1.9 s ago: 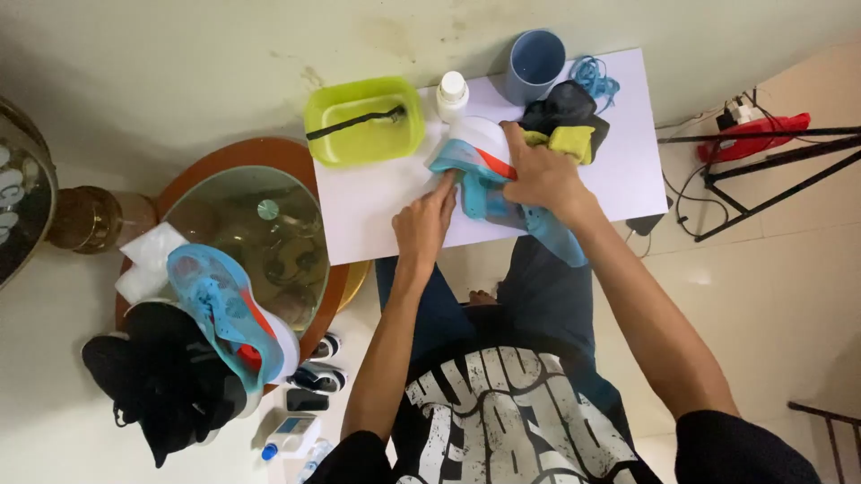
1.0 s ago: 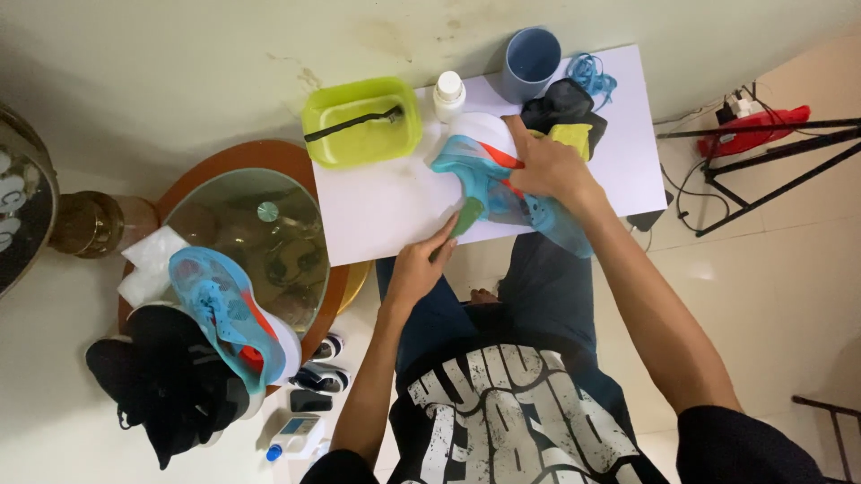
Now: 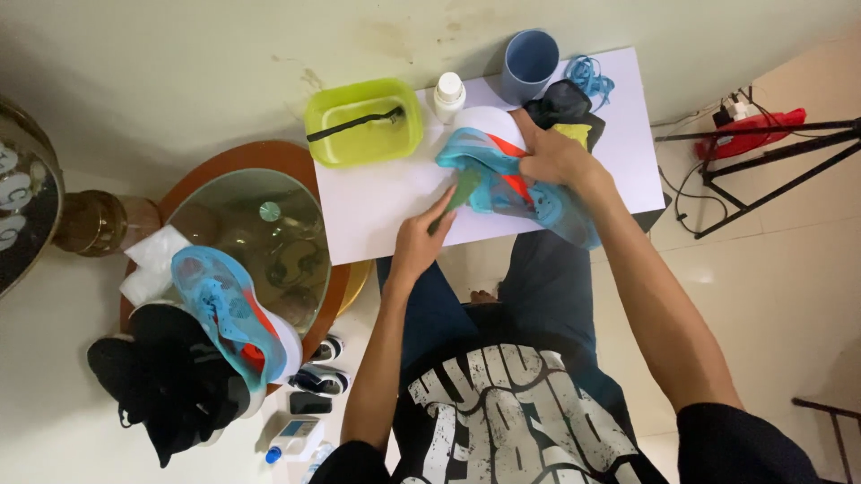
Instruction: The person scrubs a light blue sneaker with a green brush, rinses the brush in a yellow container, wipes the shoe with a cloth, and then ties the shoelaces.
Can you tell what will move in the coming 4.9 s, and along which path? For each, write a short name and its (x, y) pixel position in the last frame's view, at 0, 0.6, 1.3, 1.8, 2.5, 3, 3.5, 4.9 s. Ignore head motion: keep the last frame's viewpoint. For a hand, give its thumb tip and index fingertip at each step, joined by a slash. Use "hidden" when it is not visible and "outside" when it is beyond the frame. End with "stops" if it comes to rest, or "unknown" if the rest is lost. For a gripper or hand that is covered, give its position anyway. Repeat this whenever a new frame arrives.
light blue sneaker: (515, 181) (508, 189) (494, 193) stops
green brush: (459, 195) (457, 196) (464, 229) (471, 216) (459, 199) (455, 196) (472, 233) (451, 189)
left hand: (450, 214)/(455, 187) (453, 210)/(458, 183) (458, 249)/(460, 229) (464, 234)/(464, 205) (455, 213)/(458, 188) (450, 211)/(452, 184) (463, 256)/(465, 228) (448, 204)/(443, 176)
right hand: (525, 183)/(509, 113) (510, 183)/(504, 124) (509, 191)/(493, 134) stops

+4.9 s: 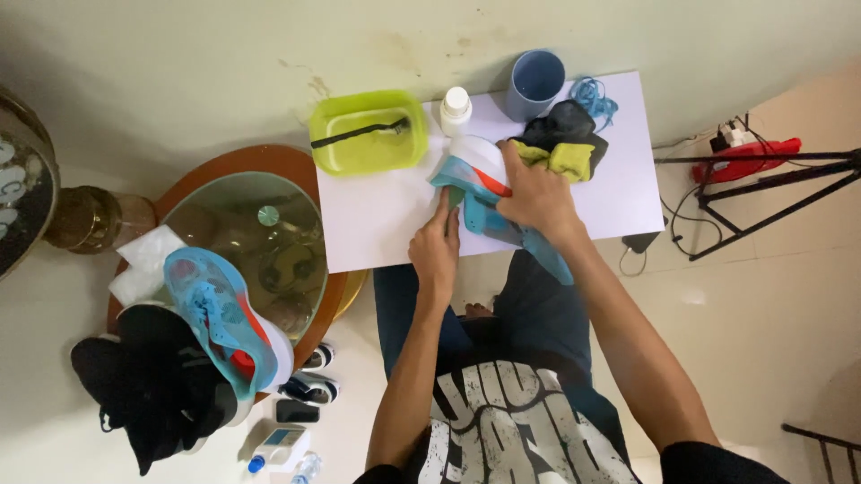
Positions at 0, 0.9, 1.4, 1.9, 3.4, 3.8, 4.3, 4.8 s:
light blue sneaker: (499, 207) (504, 204) (509, 202) (519, 195) (501, 219) (496, 216) (490, 223) (490, 222)
green brush: (453, 202) (448, 196) (439, 195) (427, 195) (442, 162) (428, 188) (417, 166) (433, 164)
left hand: (450, 216)/(446, 188) (444, 209)/(444, 184) (428, 210)/(429, 189) (418, 210)/(419, 192) (436, 183)/(434, 157) (420, 207)/(419, 182) (403, 161)/(409, 155) (424, 144)/(431, 122)
right hand: (511, 203)/(500, 149) (512, 198)/(506, 144) (512, 196)/(510, 143) (526, 199)/(517, 152) (468, 200)/(472, 155) (470, 198)/(474, 156) (465, 209)/(469, 166) (468, 209)/(469, 164)

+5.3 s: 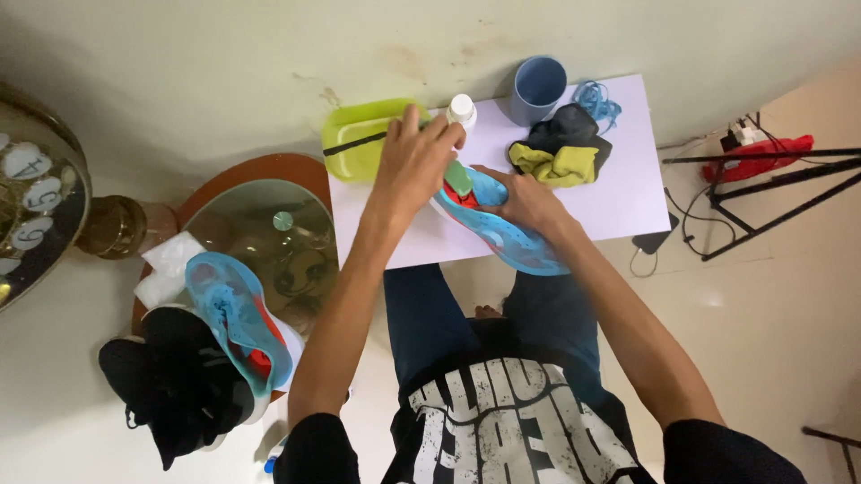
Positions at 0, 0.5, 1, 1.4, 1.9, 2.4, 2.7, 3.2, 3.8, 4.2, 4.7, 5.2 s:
green brush: (455, 175) (436, 160) (427, 161) (423, 159) (419, 172) (414, 168) (414, 166) (437, 189) (433, 176) (434, 161) (452, 176) (435, 153)
left hand: (448, 148)/(451, 145) (437, 140)/(429, 126) (418, 141)/(418, 127) (411, 139)/(401, 125) (406, 160)/(397, 152) (400, 155)/(392, 148) (396, 151)/(389, 146) (425, 172)/(415, 162) (420, 161)/(410, 150) (421, 143)/(414, 128) (447, 154)/(440, 146) (415, 134)/(411, 128)

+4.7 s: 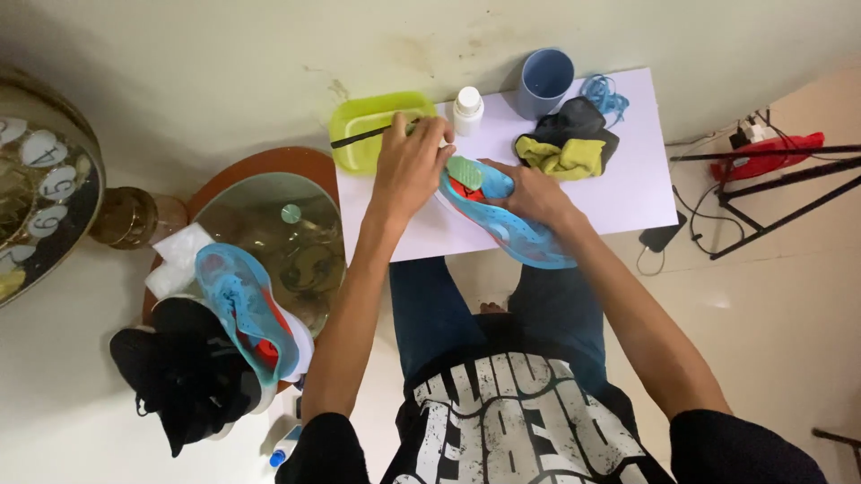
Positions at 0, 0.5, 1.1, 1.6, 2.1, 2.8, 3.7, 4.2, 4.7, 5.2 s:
light blue sneaker: (504, 216) (503, 218) (503, 218) (508, 215) (525, 203) (510, 207) stops
green brush: (459, 168) (442, 145) (455, 170) (464, 183) (461, 177) (448, 199) (444, 200) (440, 206) (432, 215) (419, 216)
left hand: (454, 147)/(448, 138) (422, 125)/(419, 120) (445, 151)/(442, 143) (458, 164)/(453, 157) (454, 168)/(434, 163) (448, 208)/(439, 207) (441, 204)/(436, 206) (434, 215)/(430, 214) (420, 225)/(411, 225) (406, 226)/(395, 224)
right hand: (478, 202)/(479, 159) (476, 201)/(479, 161) (476, 199)/(480, 160) (477, 199)/(479, 162) (507, 185)/(513, 139) (496, 207)/(511, 161) (510, 216)/(510, 170) stops

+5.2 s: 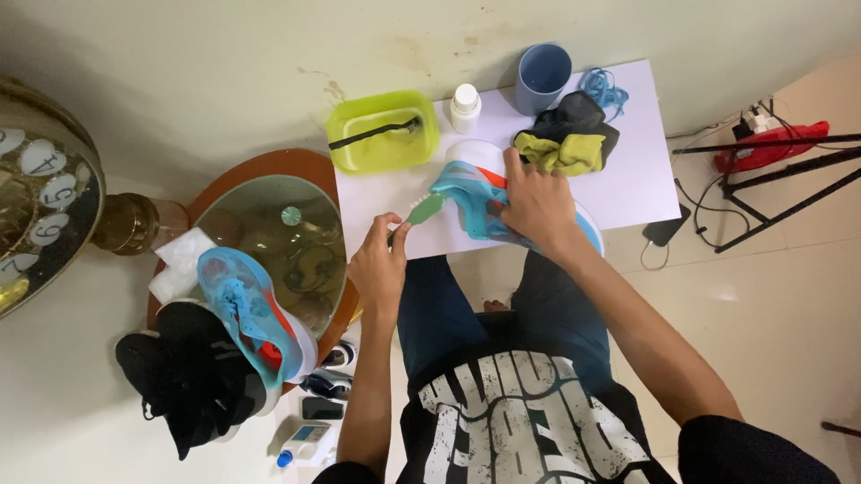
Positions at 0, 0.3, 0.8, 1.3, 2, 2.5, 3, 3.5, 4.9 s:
green brush: (418, 215) (428, 209) (449, 190) (440, 211) (446, 203) (430, 202) (427, 182) (433, 174) (426, 169)
left hand: (405, 225)/(395, 223) (414, 223)/(412, 221) (431, 211)/(433, 204) (425, 230)/(428, 220) (428, 215)/(434, 208) (417, 222)/(418, 206) (416, 220)/(421, 195) (420, 218)/(429, 189) (416, 212)/(421, 182)
right hand: (510, 209)/(510, 161) (510, 207)/(512, 162) (517, 194)/(518, 149) (515, 197)/(515, 153) (512, 203)/(513, 156) (520, 200)/(516, 153) (508, 197)/(516, 151) (492, 195)/(503, 164) (485, 204)/(502, 181)

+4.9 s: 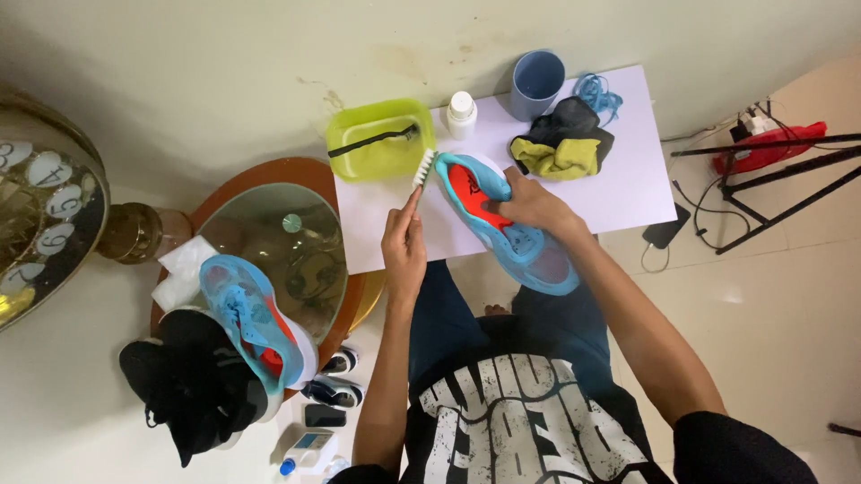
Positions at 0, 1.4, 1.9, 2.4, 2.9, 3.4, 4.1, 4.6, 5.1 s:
green brush: (421, 176) (428, 191) (429, 168) (444, 168) (421, 203) (436, 207) (482, 167) (476, 169) (482, 181)
left hand: (412, 218)/(417, 188) (409, 210)/(420, 212) (410, 190)/(413, 177) (423, 190)/(429, 180) (401, 225)/(408, 218) (421, 228)/(423, 220) (474, 191)/(471, 169) (473, 190)/(467, 164) (474, 207)/(473, 180)
right hand: (480, 209)/(498, 186) (485, 210)/(499, 185) (485, 213)/(496, 186) (487, 214)/(490, 181) (493, 211)/(487, 167) (515, 179)/(506, 179) (506, 177)/(511, 193) stops

